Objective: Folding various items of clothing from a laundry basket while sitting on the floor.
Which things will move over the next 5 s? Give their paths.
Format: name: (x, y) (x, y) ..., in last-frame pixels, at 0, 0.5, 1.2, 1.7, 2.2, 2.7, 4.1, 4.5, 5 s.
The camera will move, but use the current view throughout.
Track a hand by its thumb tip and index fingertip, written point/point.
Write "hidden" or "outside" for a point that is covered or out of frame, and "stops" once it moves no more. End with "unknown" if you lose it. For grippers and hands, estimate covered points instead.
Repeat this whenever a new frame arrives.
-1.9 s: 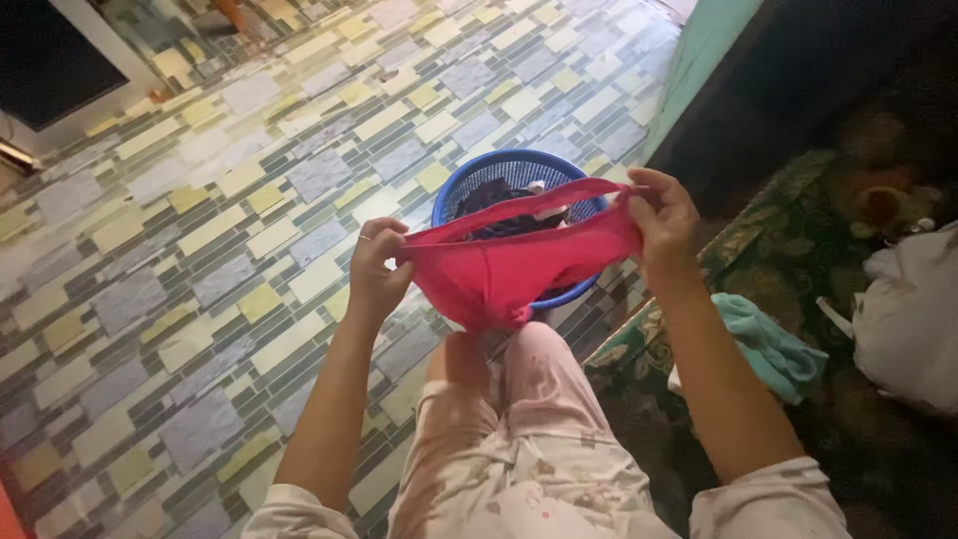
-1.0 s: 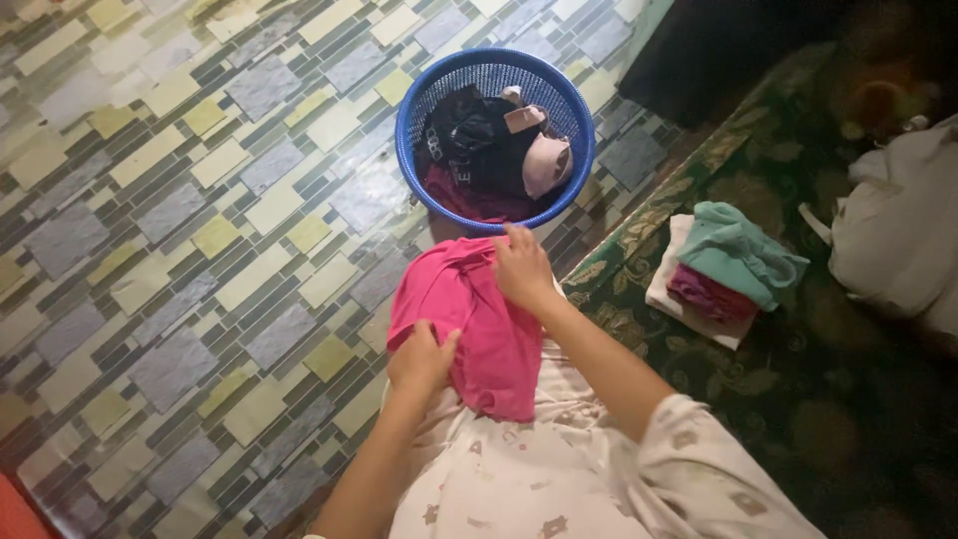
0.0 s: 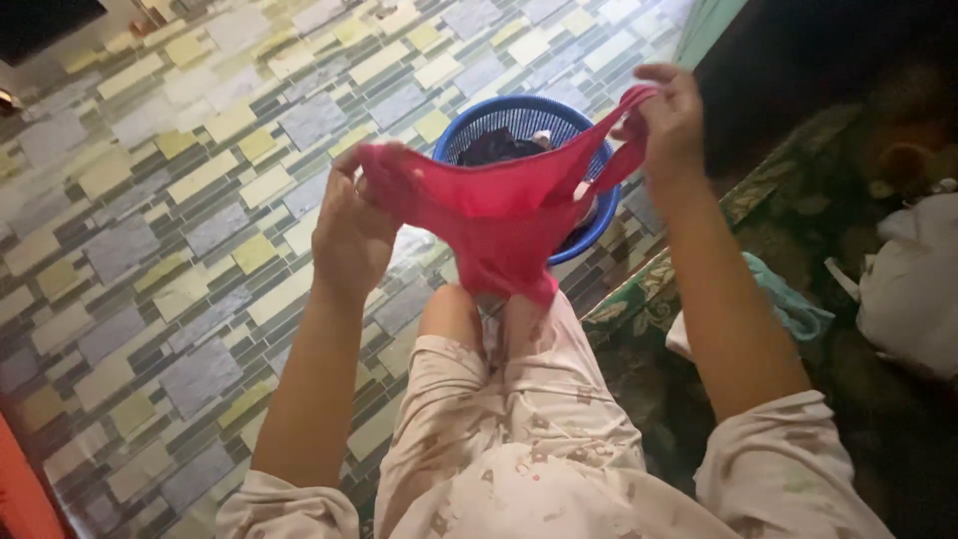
bright pink tank top: (501, 217) (504, 288) (514, 344) (521, 339) (499, 345) (501, 332) (532, 173) (555, 197) (526, 226)
left hand: (330, 178)/(362, 149) (409, 363)/(433, 338) (435, 364)/(428, 342) (413, 366)/(413, 360) (407, 340)/(414, 344) (384, 287)/(390, 288) (315, 128)/(307, 97) (224, 140)/(206, 148) (454, 139)/(438, 138)
right hand: (646, 92)/(644, 70) (646, 332)/(632, 301) (609, 365)/(601, 341) (640, 336)/(641, 328) (591, 317)/(588, 323) (603, 281)/(600, 287) (772, 128)/(777, 117) (899, 174)/(898, 163) (634, 184)/(620, 172)

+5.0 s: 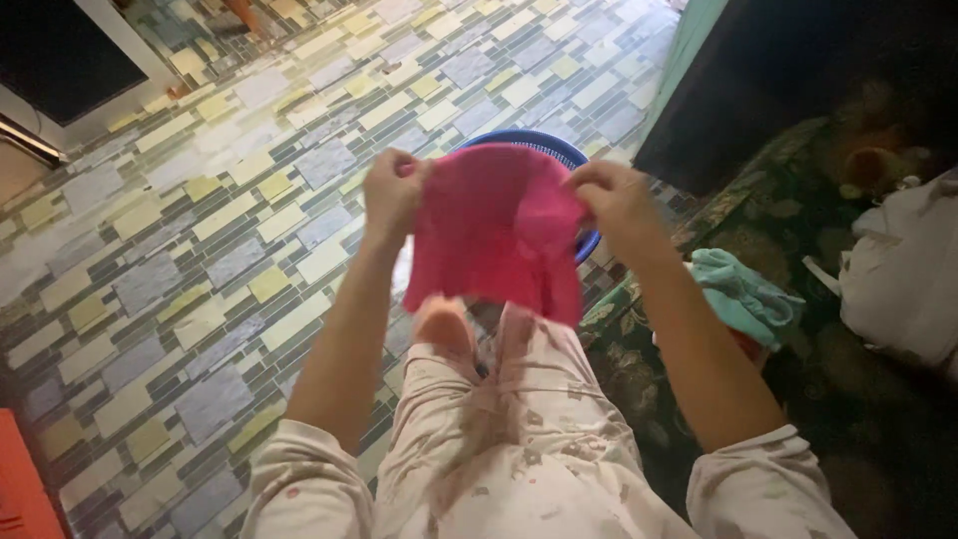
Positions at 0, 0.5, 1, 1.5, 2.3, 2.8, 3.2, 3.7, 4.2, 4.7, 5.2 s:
bright pink tank top: (494, 232) (493, 260) (487, 290) (464, 255) (518, 210) (554, 405) (554, 362) (543, 355) (546, 350) (538, 356) (619, 339)
left hand: (428, 162)/(415, 162) (491, 174)/(489, 168) (503, 232)/(497, 163) (413, 214)/(417, 164) (448, 248)/(448, 226) (498, 516)/(507, 508) (498, 362)/(496, 347) (509, 362)/(488, 337) (520, 359)/(496, 327) (520, 364)/(485, 343) (609, 339)/(608, 323)
right hand: (582, 188)/(570, 179) (510, 206)/(503, 196) (508, 239)/(514, 216) (550, 295)/(548, 264) (597, 225)/(602, 211) (633, 490)/(610, 471) (599, 338)/(597, 324) (585, 361)/(592, 345) (574, 355)/(582, 324) (548, 357)/(564, 321) (680, 349)/(698, 287)

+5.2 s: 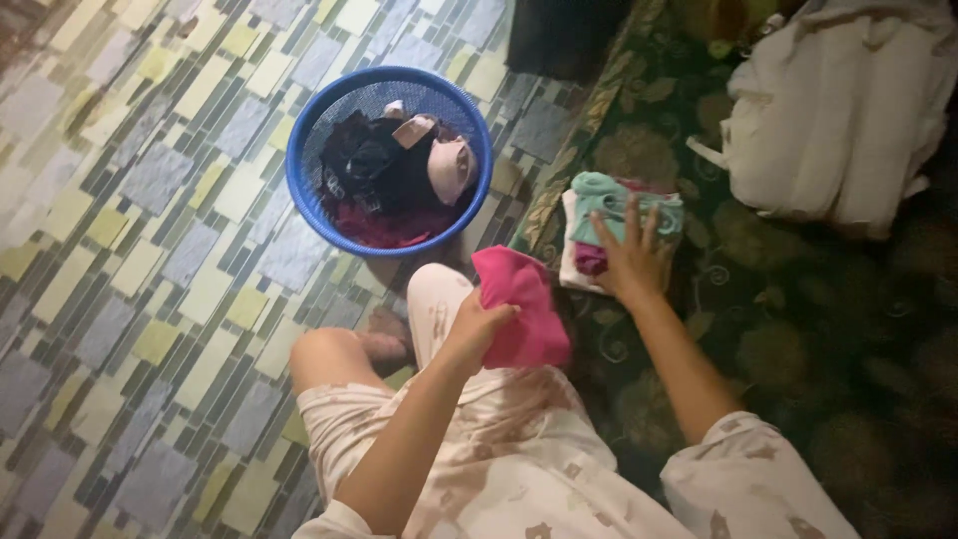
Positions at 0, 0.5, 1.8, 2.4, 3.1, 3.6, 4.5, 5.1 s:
bright pink tank top: (524, 310) (532, 300) (629, 212) (577, 246) stops
black briefs with lettered waistband: (364, 162) (364, 162) (364, 162) (364, 162) (364, 162) (364, 169) (295, 279) (369, 282)
folded teal and red garments: (624, 211) (627, 210) (612, 231) (629, 231) stops
left hand: (516, 309)/(512, 288) (520, 303)/(521, 279) (562, 256)/(561, 235) (477, 220)/(476, 206) (371, 227)/(372, 223) (359, 214)/(329, 187) (248, 239)/(177, 219) (298, 369)/(274, 338)
right hand: (596, 279)/(597, 210) (601, 249)/(595, 214) (592, 271)/(591, 253) (476, 235)/(468, 210) (379, 223)/(364, 212) (362, 187)/(354, 182) (332, 295)/(316, 272) (487, 250)/(458, 233)

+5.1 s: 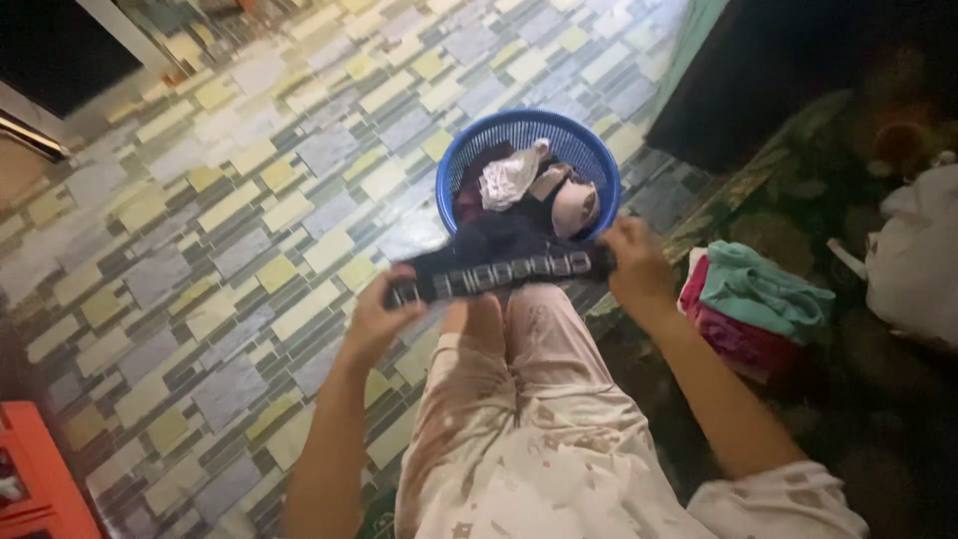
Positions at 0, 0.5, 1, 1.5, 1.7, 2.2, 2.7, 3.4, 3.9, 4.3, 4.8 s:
black briefs with lettered waistband: (501, 258) (509, 326) (511, 313) (522, 310) (552, 356) (553, 359) (550, 349) (546, 375) (568, 360) (574, 359) (641, 376)
left hand: (424, 308)/(411, 275) (431, 380)/(438, 347) (510, 376)/(504, 324) (507, 352)/(517, 328) (537, 434)/(549, 395) (503, 339)/(508, 329) (558, 365)/(552, 328) (563, 345)/(548, 339) (578, 343)/(587, 335) (569, 326)/(552, 304) (635, 356)/(633, 350)
right hand: (622, 261)/(602, 237) (597, 377)/(582, 337) (530, 361)/(511, 320) (579, 357)/(551, 329) (626, 417)/(591, 394) (601, 334)/(589, 331) (544, 359)/(563, 319) (562, 352)/(595, 320) (574, 354)/(570, 340) (608, 335)/(577, 337) (698, 355)/(682, 327)

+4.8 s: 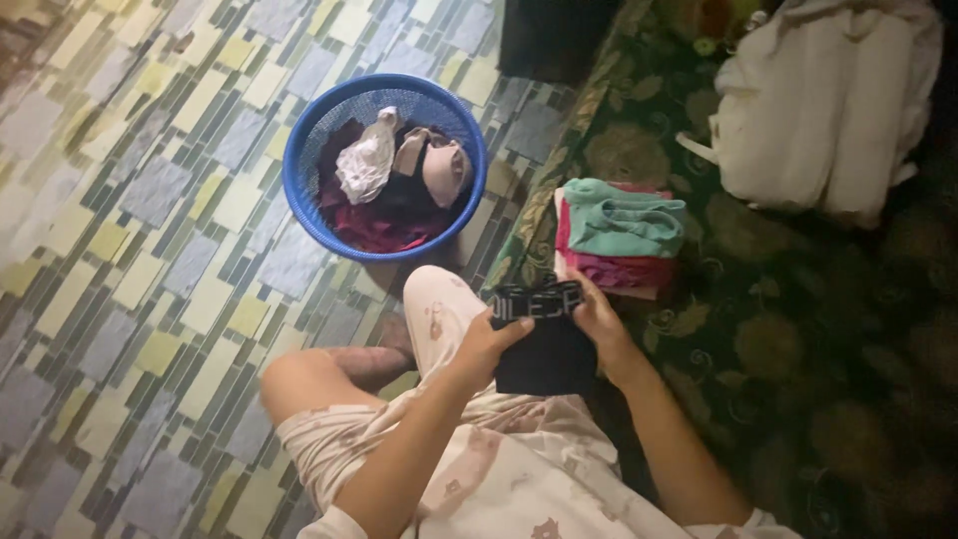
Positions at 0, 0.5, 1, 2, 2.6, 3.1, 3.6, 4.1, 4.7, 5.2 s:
black briefs with lettered waistband: (542, 340) (578, 310) (550, 294) (555, 291) (569, 289) (639, 252) (604, 275) (567, 285) stops
folded teal and red garments: (623, 220) (614, 233) (617, 234) (616, 215) (614, 214) (724, 194) (675, 217) (615, 235) (554, 244) (554, 244)
left hand: (527, 325)/(528, 317) (535, 301)/(550, 292) (508, 282)/(523, 274) (517, 279)/(528, 271) (534, 277)/(542, 273) (604, 237)/(605, 233) (596, 247)/(584, 232) (545, 232)/(549, 227) (429, 229)/(440, 223) (362, 247)/(365, 241)
right hand: (582, 304)/(566, 277) (655, 245)/(648, 226) (631, 264)/(630, 253) (612, 262)/(613, 240) (619, 266)/(615, 236) (717, 219)/(741, 209) (652, 272)/(658, 271) (609, 287)/(615, 263) (434, 242)/(432, 240) (365, 233)/(352, 217)

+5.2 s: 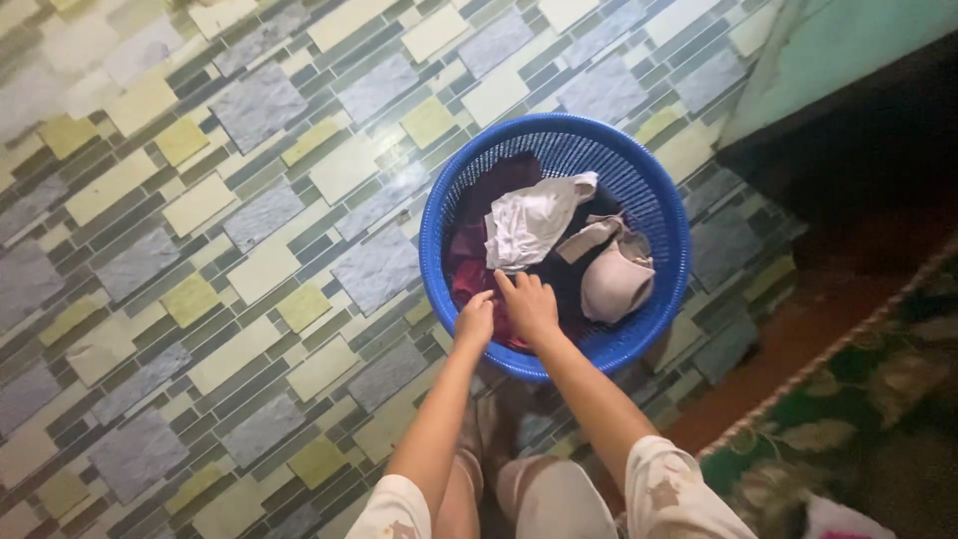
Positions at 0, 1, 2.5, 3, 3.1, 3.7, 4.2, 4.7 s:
pale pinkish-white panties: (531, 219) (549, 346) (590, 384) (600, 416) (611, 405) (620, 522) outside outside
left hand: (487, 300)/(490, 289) (533, 335)/(530, 318) (397, 450)/(402, 435) (435, 460)/(423, 455) (454, 464)/(443, 454) (470, 482)/(501, 451) outside/(502, 537) outside
right hand: (507, 299)/(500, 271) (563, 338)/(559, 326) (828, 527)/(812, 505) (869, 468)/(875, 456) (899, 487)/(894, 462) outside/(866, 512) outside outside

